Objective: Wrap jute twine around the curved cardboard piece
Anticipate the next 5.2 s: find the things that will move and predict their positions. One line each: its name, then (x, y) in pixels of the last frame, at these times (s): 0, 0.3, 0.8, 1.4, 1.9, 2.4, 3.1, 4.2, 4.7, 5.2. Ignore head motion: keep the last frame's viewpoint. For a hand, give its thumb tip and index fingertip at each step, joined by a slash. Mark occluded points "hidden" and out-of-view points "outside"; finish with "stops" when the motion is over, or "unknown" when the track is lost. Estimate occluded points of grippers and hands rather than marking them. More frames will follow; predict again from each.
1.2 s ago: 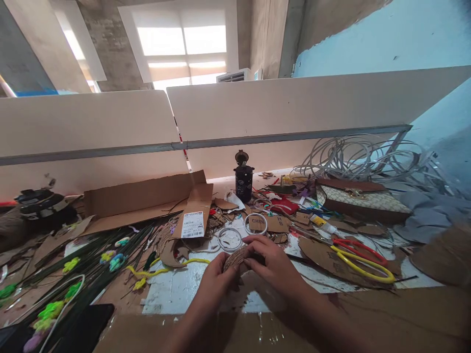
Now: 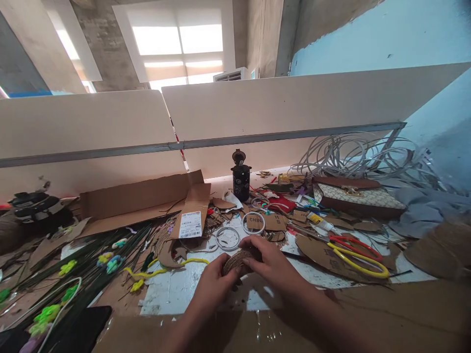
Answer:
curved cardboard piece with jute twine: (235, 262) (234, 263) (234, 266) (231, 247) (232, 251) (233, 258) (233, 264) (236, 272) (235, 274) (237, 277)
left hand: (242, 268)/(239, 268) (239, 264)/(238, 266) (242, 267)/(240, 271) (229, 251)/(225, 255) (232, 254)/(229, 258) (238, 257)/(236, 262) (243, 267)/(239, 264) (240, 273)/(240, 258) (243, 264)/(241, 257) (246, 262)/(239, 258)
right hand: (248, 261)/(240, 249) (248, 266)/(240, 253) (248, 266)/(243, 260) (255, 246)/(252, 245) (254, 254)/(252, 255) (250, 259)/(246, 259) (248, 255)/(248, 257) (248, 259)/(248, 261) (248, 257)/(247, 260) (246, 261)/(243, 263)

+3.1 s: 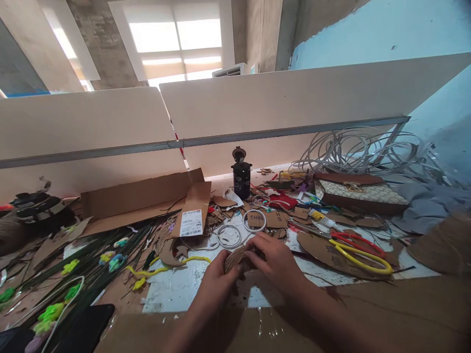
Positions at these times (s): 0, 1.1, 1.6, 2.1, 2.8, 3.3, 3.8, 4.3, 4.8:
curved cardboard piece with jute twine: (234, 262) (237, 269) (236, 271) (238, 275) (238, 275) (236, 274) stops

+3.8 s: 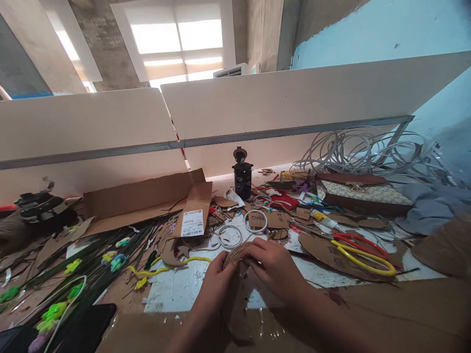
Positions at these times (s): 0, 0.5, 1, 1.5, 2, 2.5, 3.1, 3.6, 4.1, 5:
right hand: (249, 260)/(242, 260) (250, 260)/(247, 261) (249, 259)/(246, 261) (250, 256)/(250, 259) (252, 258)/(250, 261) (251, 259)/(249, 261) (251, 256)/(250, 260) (249, 257)/(244, 250) (250, 259)/(248, 259) (252, 260)/(246, 259)

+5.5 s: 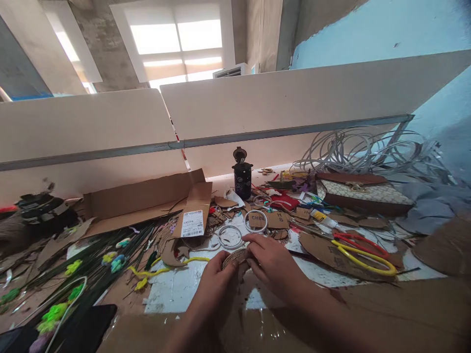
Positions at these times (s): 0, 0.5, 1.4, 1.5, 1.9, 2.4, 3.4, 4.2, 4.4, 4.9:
yellow-handled scissors: (349, 251) (349, 251) (349, 251) (349, 251) (349, 251) (349, 251) (349, 251) (349, 251) (349, 251) (337, 242)
left hand: (244, 259)/(239, 260) (246, 260)/(242, 260) (247, 261)/(244, 264) (246, 262)/(243, 263) (245, 261)/(241, 263) (249, 264)/(246, 264) (248, 267)/(245, 267) (251, 259)/(246, 269) (244, 255)/(238, 270) (249, 258)/(241, 274)
right hand: (252, 256)/(247, 256) (251, 260)/(246, 260) (249, 258)/(245, 257) (249, 255)/(246, 252) (250, 263)/(246, 257) (251, 267)/(245, 258) (247, 270)/(246, 266) (259, 245)/(255, 244) (310, 228)/(303, 227) (337, 239)/(335, 227)

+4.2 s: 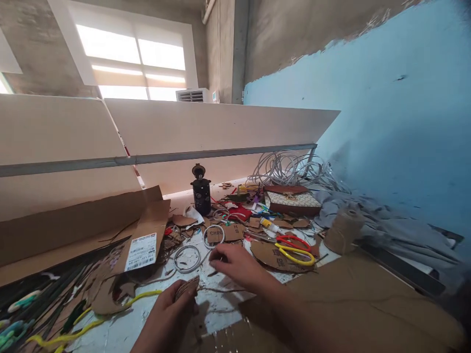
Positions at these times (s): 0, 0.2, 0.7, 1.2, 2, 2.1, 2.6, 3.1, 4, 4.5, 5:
curved cardboard piece with jute twine: (189, 298) (189, 302) (194, 310) (189, 321) outside outside outside outside outside outside (195, 326)
yellow-handled scissors: (286, 250) (286, 250) (280, 247) (291, 249) (260, 327) (259, 322) (253, 317) (252, 316) (254, 320) (257, 321) (271, 251)
left hand: (203, 283)/(199, 296) (197, 280)/(190, 300) (201, 282)/(193, 304) (199, 281)/(196, 291) (197, 285)/(199, 284) (197, 284)/(198, 288) (199, 284)/(203, 293) (200, 285)/(202, 296) (203, 284)/(200, 299) (199, 283)/(198, 297) (201, 283)/(196, 300)
right hand: (214, 265)/(211, 264) (257, 239)/(253, 239) (279, 244)/(278, 234) (285, 254)/(276, 238) outside/(252, 325) outside/(252, 316) (255, 337)/(246, 300) (256, 335)/(244, 300) (257, 342)/(247, 310) (258, 345)/(250, 324) (273, 250)/(267, 236)

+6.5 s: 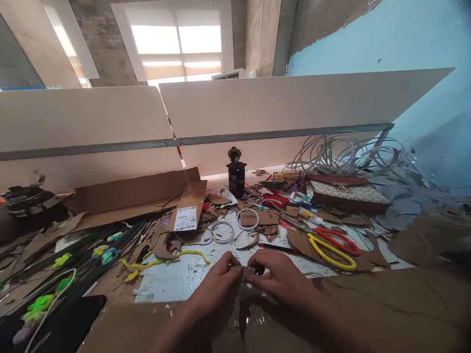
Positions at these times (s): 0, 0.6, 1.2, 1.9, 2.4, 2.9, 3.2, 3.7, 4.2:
curved cardboard piece with jute twine: (240, 290) (237, 278) (246, 263) (249, 269) (247, 251) (234, 233) (235, 232) (249, 246) (250, 244)
left hand: (242, 268)/(238, 272) (240, 254)/(238, 261) (245, 258)/(242, 267) (248, 262)/(243, 275) (234, 249)/(230, 259) (217, 242)/(215, 242) (219, 245)/(218, 243) (241, 253)/(241, 255) (241, 256)/(235, 263)
right hand: (245, 276)/(251, 276) (255, 255)/(258, 257) (254, 263)/(255, 263) (253, 261)/(260, 267) (263, 236)/(258, 248) (263, 279)/(256, 280) (261, 275)/(260, 276) (262, 252)/(267, 258) (269, 243)/(269, 247)

